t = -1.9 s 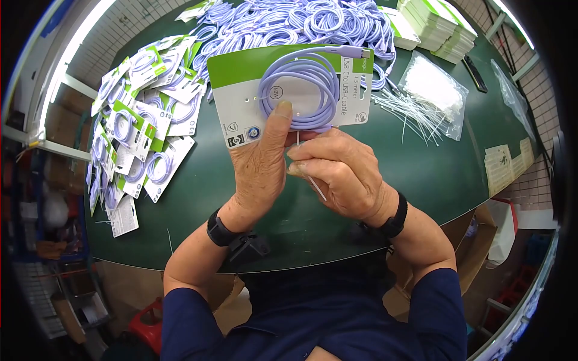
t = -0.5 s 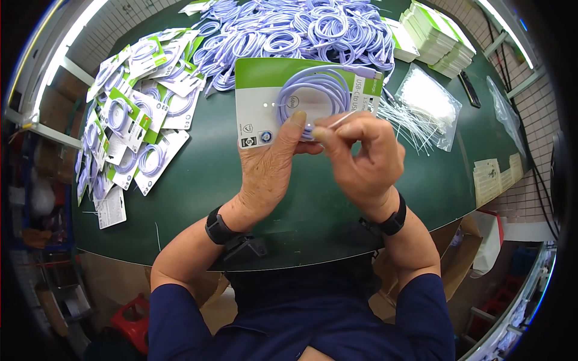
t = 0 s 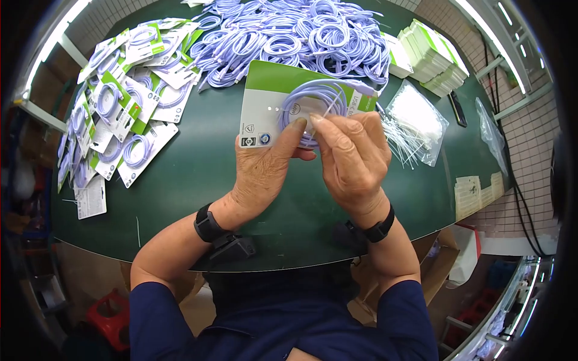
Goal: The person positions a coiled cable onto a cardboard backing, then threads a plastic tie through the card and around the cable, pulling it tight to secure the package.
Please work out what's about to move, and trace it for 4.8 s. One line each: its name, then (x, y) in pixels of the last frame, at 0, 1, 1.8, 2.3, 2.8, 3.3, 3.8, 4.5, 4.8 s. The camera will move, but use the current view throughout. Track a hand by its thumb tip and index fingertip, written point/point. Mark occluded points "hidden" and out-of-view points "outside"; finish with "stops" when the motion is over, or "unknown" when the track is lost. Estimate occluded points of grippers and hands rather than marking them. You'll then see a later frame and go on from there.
green and white backing card: (307, 108) (301, 102) (302, 101) (308, 104) (308, 102) (331, 131) (338, 145) (333, 137) (331, 150)
coiled purple cable: (312, 110) (313, 108) (313, 108) (313, 109) (312, 106) (334, 142) (338, 153) (331, 137) (329, 159)
white plastic zip tie: (323, 114) (311, 156) (307, 156) (303, 150) (302, 147) (312, 168) (314, 175) (310, 164) (339, 128)
left hand: (299, 119)/(300, 109) (296, 117)/(294, 102) (298, 120)/(298, 108) (297, 127)/(302, 123) (297, 121)/(297, 109) (317, 147)/(317, 121) (323, 154)/(321, 118) (319, 145)/(315, 123) (320, 149)/(320, 134)
right hand: (321, 128)/(320, 113) (318, 159)/(317, 155) (318, 146)/(317, 144) (313, 144)/(310, 138) (312, 139)/(311, 132) (368, 129)/(341, 119) (370, 147)/(340, 137) (360, 135)/(330, 117) (343, 110)/(336, 116)

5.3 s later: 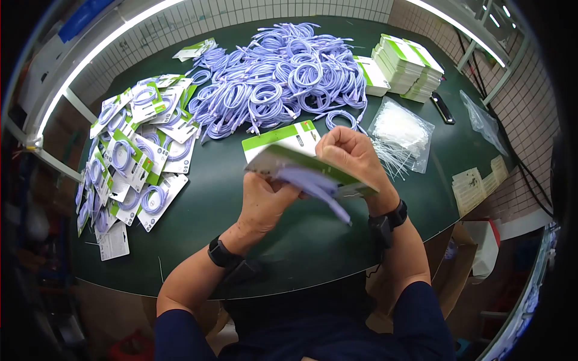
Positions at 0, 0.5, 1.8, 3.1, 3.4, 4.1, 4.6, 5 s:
green and white backing card: (309, 171) (286, 141) (281, 198) (286, 197) (286, 199) (288, 200) (289, 197) (287, 194)
coiled purple cable: (309, 182) (282, 143) (275, 205) (286, 203) stops
left hand: (303, 185)/(302, 176) (275, 161)/(274, 150) (263, 200)/(269, 175) (276, 204)/(273, 200) (274, 205)/(273, 204) (275, 209)/(276, 205) (274, 208)/(276, 201) (272, 206)/(274, 198)
right hand: (325, 147)/(326, 153) (317, 146)/(324, 122) (287, 201)/(284, 180) (296, 204)/(297, 193) (300, 205)/(301, 194) (300, 205)/(300, 196) stops

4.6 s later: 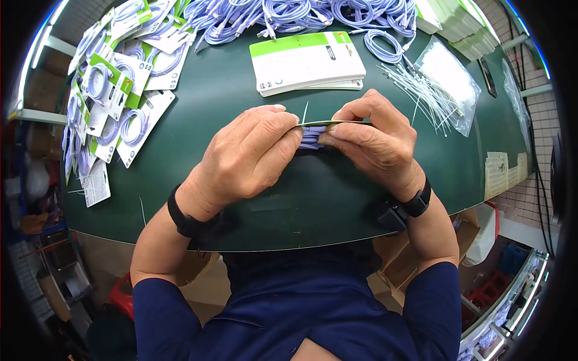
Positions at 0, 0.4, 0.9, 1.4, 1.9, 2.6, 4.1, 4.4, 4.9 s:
green and white backing card: (313, 126) (311, 122) (315, 123) (321, 124) (322, 131) (336, 143) (332, 151) (335, 158) (335, 151)
coiled purple cable: (312, 137) (309, 135) (310, 131) (312, 134) (310, 139) (321, 149) (322, 157) (327, 164) (328, 157)
white plastic zip tie: (305, 114) (306, 109) (313, 108) (320, 106) (312, 112) (330, 122) (326, 130) (328, 137) (328, 131)
white plastic zip tie: hidden hidden hidden hidden hidden hidden (354, 59) (351, 94) (328, 107)
left hand: (289, 140)/(294, 130) (287, 137)/(292, 126) (283, 132)/(287, 121) (286, 135)/(293, 124) (283, 140)/(289, 129) (294, 152)/(302, 141) (295, 156)/(301, 148) (304, 160)/(308, 154) (303, 155)/(309, 149)
right hand: (326, 138)/(335, 128) (327, 134)/(333, 123) (337, 119)/(346, 108) (414, 83)/(417, 80) (405, 86)/(408, 85) (416, 77)/(419, 79) (379, 21)/(360, 24) (358, 48)/(348, 53) (334, 67)/(330, 72)

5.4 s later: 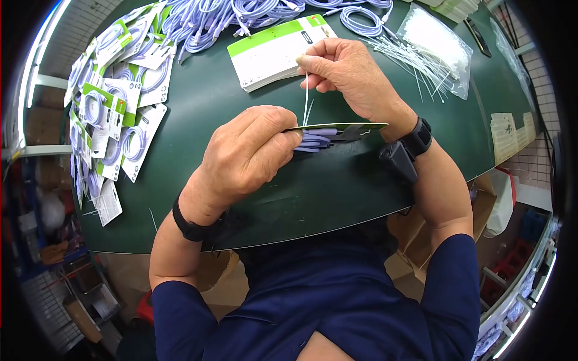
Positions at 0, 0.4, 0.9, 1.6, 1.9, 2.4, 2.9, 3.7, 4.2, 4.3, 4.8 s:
green and white backing card: (320, 133) (321, 132) (321, 133) (320, 131) (320, 130) (303, 131) (281, 131) (281, 132) (282, 142) (285, 143) (290, 142)
coiled purple cable: (312, 141) (312, 141) (312, 142) (312, 140) (314, 139) (296, 142) (278, 133) (279, 133) (281, 143) (285, 143) (288, 144)
white plastic zip tie: (310, 112) (310, 113) (312, 113) (309, 111) (307, 110) (305, 108) hidden hidden (296, 162) stops
white plastic zip tie: (307, 94) (303, 98) (303, 99) (308, 143) (304, 135) (286, 108) (257, 87) (260, 88) (265, 98) stops
left hand: (287, 144)/(287, 136) (287, 142)/(289, 134) (288, 143)/(290, 136) (290, 140)/(293, 134) (292, 139)/(292, 135) (276, 136)/(279, 128) (257, 122)/(261, 106) (261, 123)/(267, 108) (266, 130)/(266, 118) (268, 131)/(266, 119) (274, 131)/(269, 122)
right hand: (302, 58)/(301, 64) (298, 63)/(297, 70) (296, 66)/(295, 71) (298, 112)/(294, 105) (299, 118)/(289, 108) (307, 95)/(300, 88) (286, 116)/(276, 105) (293, 112)/(275, 105) (272, 115)/(260, 81) (271, 114)/(262, 84) (274, 116)/(273, 102)

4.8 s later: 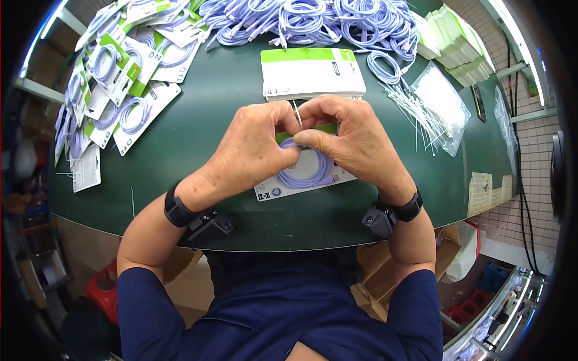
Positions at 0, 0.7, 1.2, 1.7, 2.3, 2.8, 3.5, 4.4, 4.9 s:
green and white backing card: (305, 161) (305, 163) (307, 162) (309, 167) (310, 167) (307, 165) (306, 153) (295, 148) (296, 149)
coiled purple cable: (303, 162) (305, 163) (305, 160) (308, 164) (310, 164) (307, 163) (300, 156) (289, 151) (289, 150)
white plastic zip tie: (310, 183) (312, 183) (315, 184) (317, 187) (317, 187) (317, 187) (310, 179) (300, 175) (300, 175)
white plastic zip tie: (298, 116) (297, 113) (304, 110) (309, 118) (311, 120) (310, 124) (302, 134) (295, 137) (297, 135)
left hand: (292, 147)/(290, 137) (290, 145)/(287, 132) (293, 147)/(302, 127) (295, 151)/(304, 134) (296, 153)/(304, 137) (297, 149)/(302, 135) (288, 140)/(305, 128) (275, 138)/(294, 122) (276, 138)/(295, 123)
right hand: (300, 133)/(301, 120) (299, 131)/(306, 121) (308, 114)/(315, 111) (308, 110)/(318, 107) (308, 106)/(320, 104) (310, 119)/(303, 109) (313, 161)/(294, 147) (306, 160)/(303, 160) (302, 153)/(306, 160)

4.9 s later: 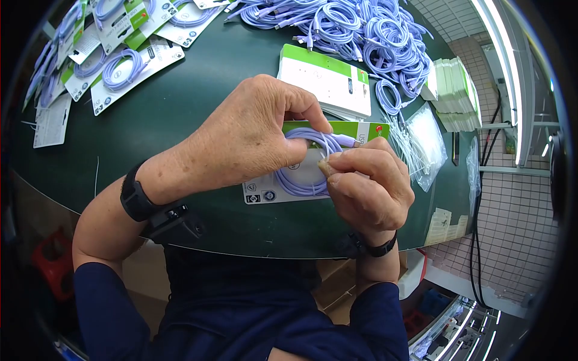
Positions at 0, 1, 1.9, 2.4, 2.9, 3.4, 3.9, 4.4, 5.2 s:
green and white backing card: (316, 162) (319, 155) (331, 168) (329, 191) (330, 185) (340, 103) (322, 120) (327, 124) (327, 122)
coiled purple cable: (308, 162) (309, 156) (316, 169) (312, 190) (320, 191) (318, 119) (313, 129) (318, 129) (318, 127)
white plastic zip tie: (314, 190) (315, 185) (319, 201) hidden hidden hidden hidden hidden hidden
white plastic zip tie: (325, 150) (314, 135) (316, 144) (330, 143) (329, 146) hidden hidden hidden hidden
left hand: (298, 145)/(320, 135) (297, 138)/(319, 129) (300, 150)/(329, 142) (310, 181)/(351, 162) (310, 184)/(338, 174) (311, 108)/(316, 77) (292, 121)/(295, 111) (298, 120)/(304, 120) (294, 117)/(309, 114)
right hand: (321, 168)/(334, 180) (385, 136)/(397, 130) (353, 156)/(330, 135) (328, 147)/(345, 142) (345, 140)/(351, 144) (406, 106)/(405, 98) (337, 134)/(344, 118) (345, 129)/(357, 128) (340, 128)/(353, 118)

